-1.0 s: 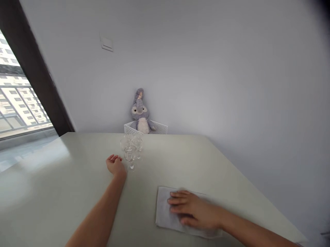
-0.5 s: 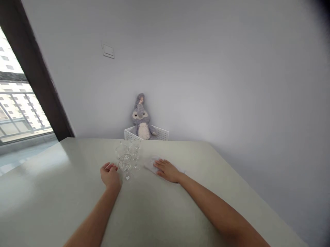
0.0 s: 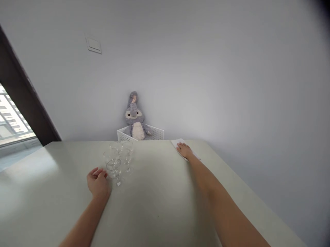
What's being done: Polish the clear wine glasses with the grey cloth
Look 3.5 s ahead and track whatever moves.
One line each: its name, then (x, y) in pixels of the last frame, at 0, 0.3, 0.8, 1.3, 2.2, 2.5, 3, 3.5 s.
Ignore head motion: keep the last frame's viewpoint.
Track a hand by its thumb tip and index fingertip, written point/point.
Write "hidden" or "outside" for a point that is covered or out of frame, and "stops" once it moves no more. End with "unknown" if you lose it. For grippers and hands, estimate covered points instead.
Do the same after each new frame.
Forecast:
grey cloth: (183, 149) (208, 158) (186, 170) (145, 229) (144, 224) (158, 198) (156, 169) (157, 185)
clear wine glass: (115, 172) (115, 172) (115, 172) (115, 172) (114, 171) (127, 172) (148, 151) (154, 155)
left hand: (105, 172)/(98, 169) (105, 171)/(99, 169) (105, 172)/(99, 169) (102, 173)/(96, 171) (103, 174)/(113, 175) (121, 171)/(123, 171) (148, 152)/(146, 144) (159, 171)/(160, 149)
right hand: (177, 147)/(178, 144) (202, 154)/(202, 151) (179, 169)/(178, 163) outside/(128, 234) (137, 246)/(132, 232) (159, 183)/(157, 191) (159, 163)/(152, 156) (171, 166)/(162, 175)

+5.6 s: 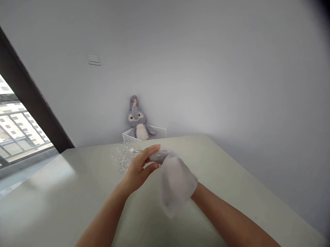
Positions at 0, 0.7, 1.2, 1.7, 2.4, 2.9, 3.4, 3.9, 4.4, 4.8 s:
grey cloth: (175, 181) (175, 148) (174, 161) (177, 171) (173, 209) (173, 209) (173, 209) (168, 203) (168, 206) (181, 174)
clear wine glass: (154, 155) (146, 148) (157, 159) (151, 152) (172, 163) (187, 145) (188, 143) (189, 140) stops
clear wine glass: hidden hidden hidden hidden (133, 158) (133, 158) (133, 158) (133, 158) (130, 158) (153, 164)
left hand: (157, 164)/(159, 148) (145, 148)/(146, 142) (165, 167)/(165, 153) (155, 158)/(149, 146) (164, 161)/(172, 162) (166, 164)/(167, 164) (159, 163)/(158, 163) (129, 163)/(129, 163) (126, 160)/(132, 159) (147, 164)/(148, 162)
right hand: (164, 163)/(160, 173) (180, 152)/(168, 144) (170, 155)/(166, 154) (169, 166)/(171, 174) (168, 175)/(166, 176) (186, 153)/(185, 154) unknown

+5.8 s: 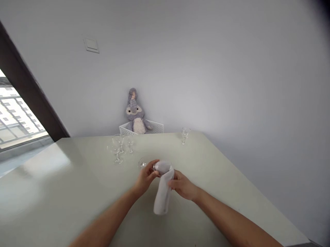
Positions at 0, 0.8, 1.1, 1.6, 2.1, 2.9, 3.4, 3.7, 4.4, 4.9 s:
grey cloth: (164, 187) (164, 182) (168, 182) (170, 176) (165, 177) (166, 177) (174, 173) (165, 182) (161, 184) (167, 186)
clear wine glass: (157, 167) (159, 174) (163, 168) (162, 172) (161, 176) (165, 166) (175, 157) (158, 170) (144, 167) (149, 171)
left hand: (159, 171)/(161, 162) (156, 167)/(163, 169) (156, 172)/(159, 165) (157, 174)/(157, 175) (155, 181)/(153, 185) (157, 172)/(161, 164) (171, 187)/(174, 177) (157, 168)/(154, 154) (150, 167)/(140, 157) (156, 170)/(147, 162)
right hand: (168, 180)/(162, 176) (163, 183)/(163, 184) (170, 165)/(168, 171) (172, 178)/(169, 179) (173, 178)/(162, 174) (168, 170)/(162, 170) (173, 165)/(174, 169) (164, 183)/(164, 183) (166, 170)/(163, 174) (165, 174)/(166, 178)

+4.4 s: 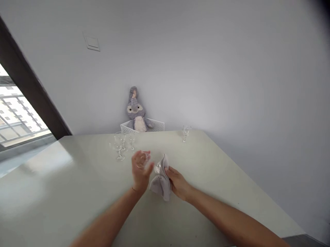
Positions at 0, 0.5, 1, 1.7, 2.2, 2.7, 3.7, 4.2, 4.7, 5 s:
grey cloth: (162, 180) (168, 182) (153, 194) (161, 189) (161, 189) (153, 192) (178, 147) (164, 150) (167, 174) (164, 170)
clear wine glass: (146, 163) (151, 166) (135, 153) (190, 140) stops
clear wine glass: (132, 141) (132, 141) (132, 141) (132, 141) (132, 141) (132, 141) (156, 141) (153, 148) (160, 159) (158, 163)
left hand: (152, 163)/(142, 153) (158, 166)/(148, 158) (133, 151)/(128, 149) (160, 164)/(158, 160) (151, 158)/(151, 158) (135, 144)/(130, 143) (148, 140)/(154, 139) (157, 151)/(153, 144) (161, 164)/(160, 154) (159, 161)/(161, 160)
right hand: (167, 166)/(164, 169) (166, 170)/(167, 174) (158, 193)/(155, 178) (187, 144)/(188, 148) (189, 144)/(192, 144) (161, 195)/(150, 182) (184, 138)/(179, 140) (162, 160)/(159, 155) (166, 162)/(161, 164) (161, 169)/(160, 172)

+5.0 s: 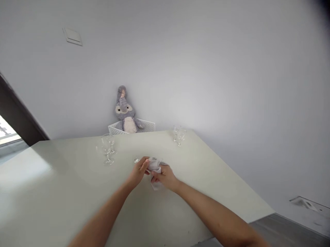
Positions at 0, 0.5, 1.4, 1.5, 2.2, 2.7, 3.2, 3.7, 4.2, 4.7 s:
grey cloth: (156, 171) (157, 169) (163, 150) (158, 154) (156, 157) (153, 175) (148, 170) (156, 167) (151, 194) (151, 194)
clear wine glass: (150, 164) (152, 162) (145, 151) (146, 152) (157, 156) (146, 164) (136, 160) (145, 162) (154, 166) (185, 146)
left hand: (151, 162)/(153, 161) (147, 161)/(148, 157) (142, 162)/(142, 160) (142, 163)/(141, 163) (152, 168)/(155, 159) (148, 161)/(150, 156) (136, 154)/(133, 157) (152, 165)/(142, 156) (160, 171)/(149, 154) (146, 161)/(145, 158)
right hand: (153, 169)/(152, 173) (154, 166)/(154, 169) (165, 157)/(162, 156) (159, 167)/(155, 158) (157, 161)/(152, 160) (152, 171)/(151, 174) (158, 169)/(151, 163) (159, 160)/(156, 163) (157, 165)/(156, 161) (184, 150)/(183, 153)

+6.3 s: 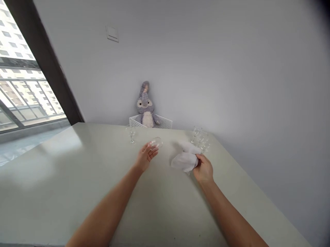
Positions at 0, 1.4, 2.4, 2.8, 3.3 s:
grey cloth: hidden (177, 166) (180, 156) (185, 163) (180, 157)
clear wine glass: (154, 144) (169, 160) (168, 152) (178, 165) (177, 153)
left hand: (150, 145)/(151, 143) (169, 157)/(173, 156) (159, 159)/(159, 161) (168, 168)/(170, 164) (169, 167)/(173, 166)

